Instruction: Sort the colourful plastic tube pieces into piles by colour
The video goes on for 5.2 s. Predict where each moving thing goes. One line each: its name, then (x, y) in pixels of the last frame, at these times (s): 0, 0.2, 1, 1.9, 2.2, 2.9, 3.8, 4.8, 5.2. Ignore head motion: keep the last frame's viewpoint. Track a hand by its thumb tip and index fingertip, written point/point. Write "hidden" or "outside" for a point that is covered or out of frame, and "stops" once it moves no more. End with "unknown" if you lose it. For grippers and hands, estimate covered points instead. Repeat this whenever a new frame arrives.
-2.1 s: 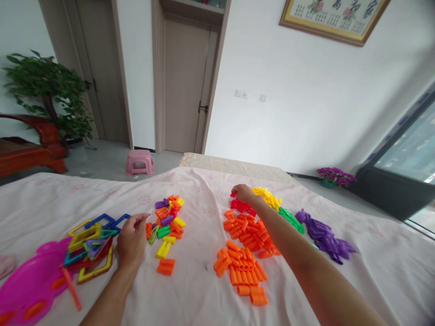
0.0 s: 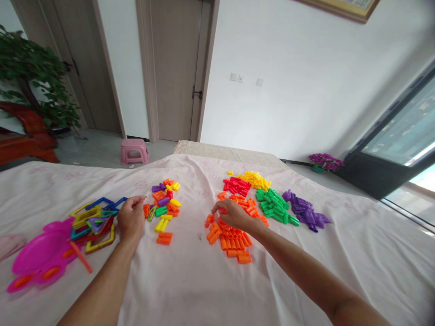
orange tube piece: (173, 208) (173, 208) (173, 208) (218, 194) (221, 196) hidden hidden hidden hidden
yellow tube piece: hidden hidden hidden hidden (170, 188) (168, 187) (253, 181) hidden hidden
yellow tube piece: (176, 186) (176, 186) (176, 186) (176, 186) (176, 186) (176, 186) (176, 186) (176, 184) (185, 183)
right hand: (225, 215)/(212, 214) (217, 218)/(204, 215) (219, 196)/(208, 194) (223, 195)/(218, 193) (237, 198)/(231, 195) (171, 198)/(163, 192) (256, 188)/(252, 183) (178, 189)/(175, 180) (185, 189)/(184, 181)

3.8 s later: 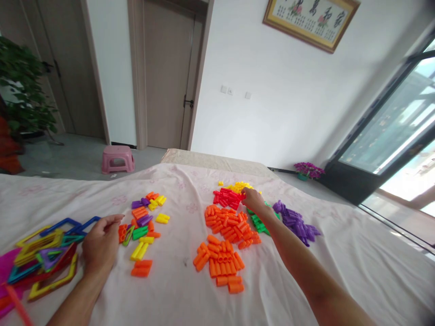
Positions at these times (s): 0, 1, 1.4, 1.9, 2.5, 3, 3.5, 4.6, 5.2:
yellow tube piece: (161, 200) (161, 197) (171, 197) (251, 185) hidden hidden hidden hidden hidden
yellow double tube piece: (162, 218) (162, 218) (162, 218) (162, 218) (162, 218) (162, 218) (204, 189) hidden hidden
right hand: (246, 200)/(242, 195) (163, 204)/(159, 193) (170, 203)/(170, 194) (252, 187)/(252, 184) (255, 182)/(253, 183) (167, 222)/(164, 211) (205, 193)/(202, 189) (195, 199)/(189, 197) (148, 210)/(151, 198)

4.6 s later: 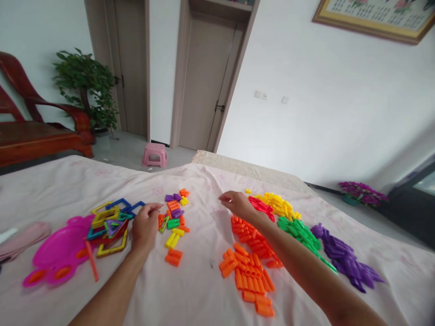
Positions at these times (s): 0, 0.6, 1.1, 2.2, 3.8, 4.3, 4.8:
small yellow tube piece: (184, 201) (184, 198) (252, 191) (213, 224) hidden hidden hidden
purple tube piece: (177, 197) (178, 198) (251, 183) (206, 222) (332, 242) (368, 267) hidden
left hand: (157, 211)/(161, 206) (157, 211)/(161, 207) (158, 211)/(160, 208) (206, 222)/(203, 218) unknown
right hand: (224, 203)/(218, 200) (181, 205)/(183, 195) (254, 190)/(252, 186) (211, 229)/(205, 227) (324, 246)/(316, 236) (368, 273)/(360, 259) (279, 233)/(272, 224)

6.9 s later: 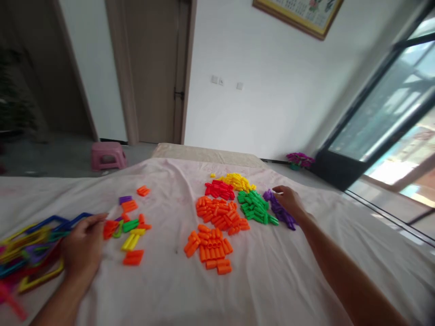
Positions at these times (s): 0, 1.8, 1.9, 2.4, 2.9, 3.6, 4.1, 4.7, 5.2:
green tube piece: (130, 225) (268, 206) hidden hidden hidden hidden hidden hidden hidden
orange tube piece: (145, 226) (145, 226) (145, 226) (145, 226) (143, 219) (175, 214) hidden hidden hidden
orange triple tube piece: (129, 206) (129, 206) (129, 206) (129, 206) (129, 206) (129, 206) (129, 206) (129, 205) (161, 204)
right hand: (276, 195)/(272, 191) (268, 203)/(265, 202) (260, 197)/(258, 196) (155, 222)/(147, 216) (149, 222)/(142, 216) (184, 215)/(176, 214) (198, 207)/(188, 206) (131, 212)/(125, 202) (159, 212)/(161, 201)

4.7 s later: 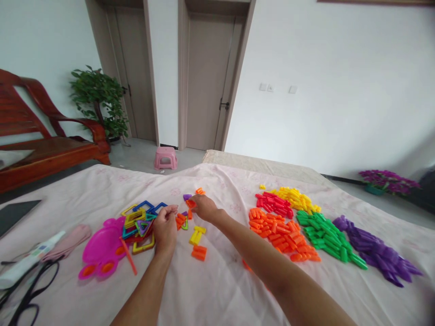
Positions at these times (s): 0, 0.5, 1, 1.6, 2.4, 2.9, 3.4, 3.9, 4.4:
orange triple tube piece: (191, 204) (217, 209) (276, 218) hidden hidden hidden hidden hidden hidden
orange tube piece: (200, 192) (200, 192) (200, 192) (199, 193) (252, 205) hidden hidden hidden hidden
orange tube piece: (180, 220) (180, 220) (180, 220) (180, 220) (180, 220) (180, 219) (216, 220) (292, 221) hidden
left hand: (173, 213)/(176, 208) (174, 214)/(175, 208) (175, 215)/(175, 208) (175, 213)/(176, 208) (175, 213)/(176, 207) (181, 227)/(182, 215) (214, 217)/(216, 212) (197, 210)/(194, 206) (182, 211)/(180, 206)
right hand: (192, 210)/(188, 201) (217, 216)/(217, 205) (279, 221)/(277, 215) (206, 198)/(196, 188) (249, 207)/(246, 205) (286, 220)/(282, 215) (229, 234)/(230, 214) (290, 231)/(286, 218) (302, 231)/(312, 248)

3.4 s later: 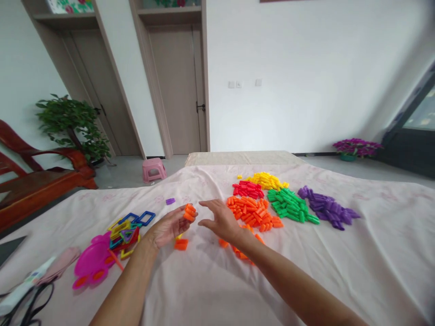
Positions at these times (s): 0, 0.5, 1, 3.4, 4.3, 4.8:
orange tube piece: (190, 213) (255, 199) hidden hidden hidden hidden
purple double tube piece: (170, 201) (170, 201) (170, 201) (170, 201) (224, 210) (336, 208)
left hand: (186, 211)/(191, 207) (174, 209)/(173, 206) (163, 213)/(162, 210) (161, 208)/(161, 206) (224, 210)/(229, 215) (182, 205)/(180, 202)
right hand: (200, 221)/(199, 205) (253, 207)/(250, 198) (267, 206)/(276, 218) (337, 216)/(336, 213) (230, 210)/(226, 203) (335, 208)/(335, 205)

